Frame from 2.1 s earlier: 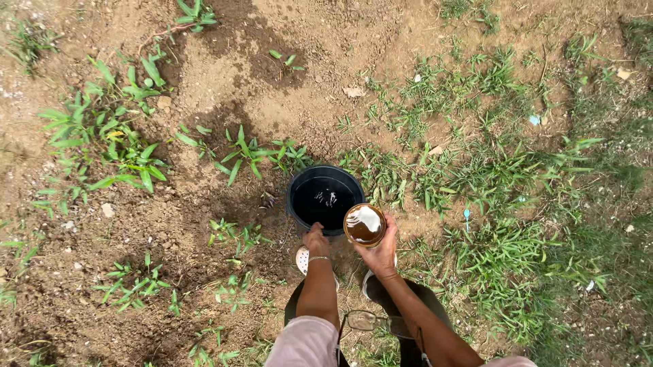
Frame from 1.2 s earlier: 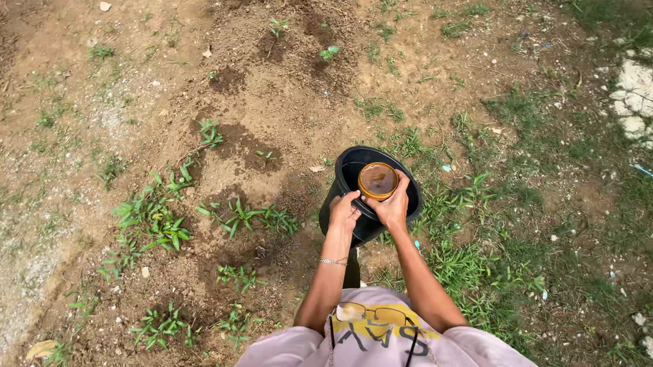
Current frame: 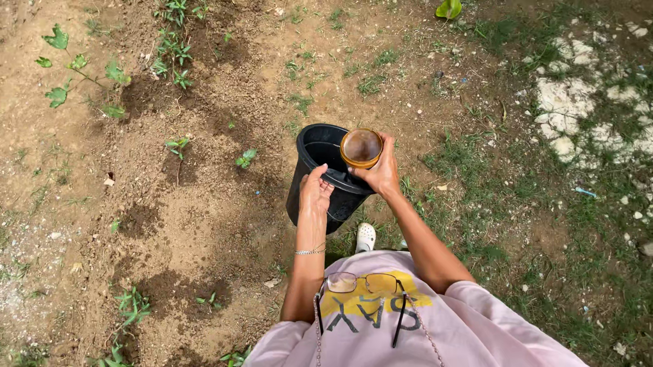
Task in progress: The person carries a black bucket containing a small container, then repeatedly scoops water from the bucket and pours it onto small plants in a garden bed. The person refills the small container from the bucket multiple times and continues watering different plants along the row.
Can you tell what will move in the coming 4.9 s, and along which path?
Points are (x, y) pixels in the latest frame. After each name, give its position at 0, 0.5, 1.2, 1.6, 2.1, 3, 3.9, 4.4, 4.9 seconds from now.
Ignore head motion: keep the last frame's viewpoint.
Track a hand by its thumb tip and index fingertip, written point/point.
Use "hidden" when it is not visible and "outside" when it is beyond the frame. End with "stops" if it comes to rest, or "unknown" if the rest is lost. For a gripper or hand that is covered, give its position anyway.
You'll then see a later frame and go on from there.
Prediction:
black plastic bucket: (332, 175) (310, 83) outside outside outside outside outside outside outside
small amber plastic jar: (361, 149) (334, 55) outside outside outside outside outside outside outside
left hand: (324, 167)/(320, 173) (309, 72)/(305, 82) outside outside outside outside outside outside outside
right hand: (351, 169)/(379, 135) (326, 73)/(345, 37) outside outside outside outside outside outside outside

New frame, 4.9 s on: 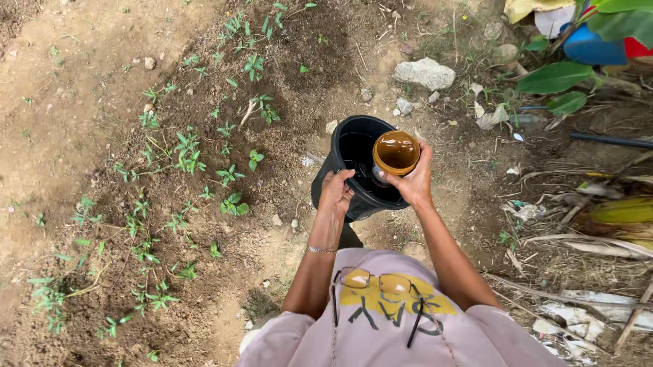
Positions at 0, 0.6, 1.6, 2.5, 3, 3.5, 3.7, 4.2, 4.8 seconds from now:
black plastic bucket: (362, 168) (371, 69) outside outside outside outside outside outside outside
small amber plastic jar: (396, 154) (404, 20) outside outside outside outside outside outside outside
left hand: (350, 172)/(343, 171) (358, 62)/(350, 63) outside outside outside outside outside outside outside
right hand: (380, 172)/(416, 140) (391, 39)/(421, 6) outside outside outside outside outside outside outside

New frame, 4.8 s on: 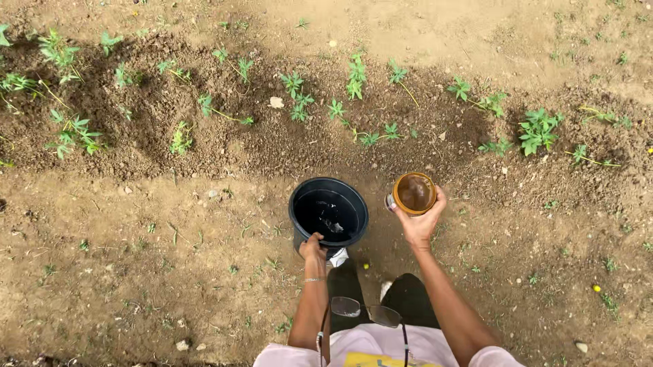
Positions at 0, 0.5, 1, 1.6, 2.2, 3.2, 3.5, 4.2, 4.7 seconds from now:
black plastic bucket: (328, 215) (343, 185) (364, 184) (351, 171) stops
small amber plastic jar: (413, 194) (391, 144) (406, 143) (409, 99) outside outside outside (273, 1) outside
left hand: (321, 231)/(312, 228) (336, 187)/(330, 190) (347, 183)/(339, 181) (343, 144)/(343, 144) (306, 38)/(309, 42) outside/(283, 0) (278, 9)/(284, 11) (284, 37)/(285, 40) (295, 35)/(294, 42)
right hand: (394, 204)/(436, 186) (376, 153)/(409, 135) (392, 152)/(423, 137) (395, 115)/(427, 84) (331, 24)/outside outside (272, 6)/outside (274, 29)/outside (305, 25)/outside

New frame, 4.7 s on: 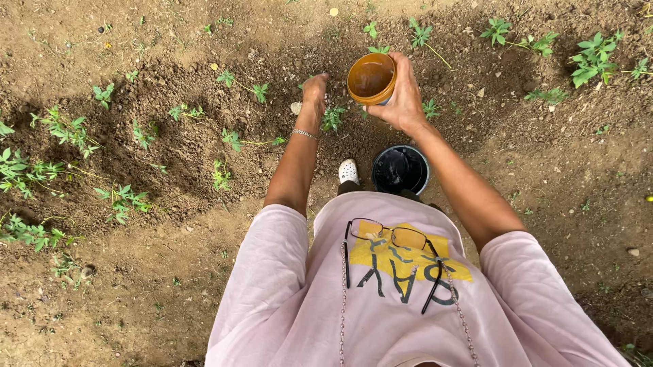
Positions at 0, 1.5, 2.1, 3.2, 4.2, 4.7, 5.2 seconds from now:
small amber plastic jar: (371, 80) outside outside (441, 54) (348, 90) (234, 80) (211, 73)
left hand: (327, 75)/(325, 77) outside/(409, 2) outside (422, 61)/(423, 65) (296, 78)/(303, 78) (245, 68)/(254, 65) (223, 64)/(230, 60)
right hand: (367, 111)/(393, 54) (423, 30)/outside outside (435, 86)/(463, 30) (350, 120)/(363, 59) (247, 110)/(240, 48) (221, 105)/(219, 41)

